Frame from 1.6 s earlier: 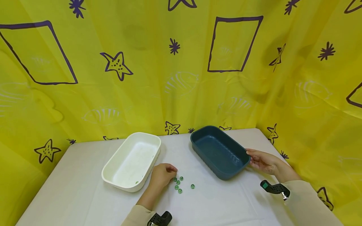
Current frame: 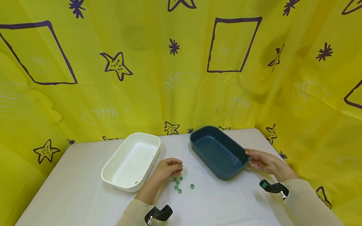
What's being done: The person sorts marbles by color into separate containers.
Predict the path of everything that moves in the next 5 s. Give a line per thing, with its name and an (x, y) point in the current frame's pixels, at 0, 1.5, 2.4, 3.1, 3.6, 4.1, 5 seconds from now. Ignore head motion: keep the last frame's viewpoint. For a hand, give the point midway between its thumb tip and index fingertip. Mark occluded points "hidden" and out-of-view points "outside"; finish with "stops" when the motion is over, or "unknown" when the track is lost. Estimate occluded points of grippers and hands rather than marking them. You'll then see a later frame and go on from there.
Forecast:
green glass marble: (182, 166) (210, 164) (216, 162) (223, 161) hidden hidden hidden
left hand: (185, 166) (214, 163) (220, 160) (208, 163) (190, 168) (176, 174) (178, 180)

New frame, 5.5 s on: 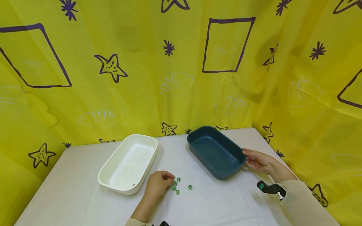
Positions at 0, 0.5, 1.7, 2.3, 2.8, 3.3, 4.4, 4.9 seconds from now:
green glass marble: (173, 180) (173, 179) (172, 174) (179, 169) (185, 167) (191, 164) (204, 160) (208, 159)
left hand: (176, 181) (175, 180) (174, 176) (182, 172) (189, 168) (195, 165) (207, 162) (211, 159)

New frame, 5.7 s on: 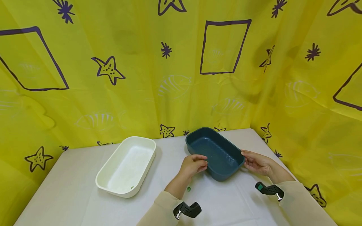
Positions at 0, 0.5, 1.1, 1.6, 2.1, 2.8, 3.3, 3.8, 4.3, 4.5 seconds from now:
green glass marble: (206, 160) (219, 166) stops
green glass marble: (172, 190) (172, 190) (172, 190) (172, 190) (172, 190) (172, 189) (172, 189) (171, 187) (174, 182) (176, 180)
left hand: (210, 161) (204, 162) (183, 168) (173, 182) (174, 190) (176, 192) (176, 191) (175, 189) (177, 184) (178, 180)

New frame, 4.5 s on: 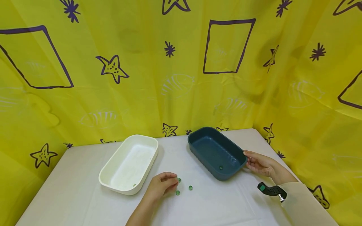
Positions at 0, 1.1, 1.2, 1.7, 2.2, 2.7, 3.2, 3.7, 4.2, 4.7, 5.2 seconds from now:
green glass marble: (178, 178) (187, 170) (189, 169) (195, 164) (199, 161) (204, 158) (209, 157) (211, 157) (225, 166) stops
left hand: (180, 179) (189, 170) (191, 169) (197, 163) (201, 162) (207, 159) (211, 159) (212, 159) (210, 160) (194, 162) (179, 179)

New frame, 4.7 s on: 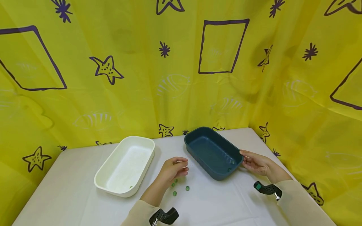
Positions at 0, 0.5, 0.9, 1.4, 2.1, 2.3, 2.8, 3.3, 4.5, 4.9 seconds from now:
green glass marble: (175, 193) (175, 193) (175, 193) (175, 191) (175, 192) (175, 191) (174, 188) (172, 185) (178, 171) (183, 166)
left hand: (190, 162) (176, 180) (178, 191) (179, 195) (178, 196) (178, 195) (177, 191) (176, 187) (182, 172) (185, 167)

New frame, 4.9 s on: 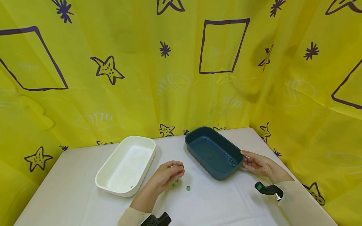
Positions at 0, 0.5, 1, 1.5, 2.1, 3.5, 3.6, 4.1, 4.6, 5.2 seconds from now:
green glass marble: (183, 166) (188, 162) (193, 158) (195, 156) (199, 154) (224, 159) (224, 159) (224, 159) hidden hidden
left hand: (186, 167) (191, 163) (195, 160) (197, 158) (202, 156) (200, 156) (196, 157) (177, 172) (176, 182) (176, 185)

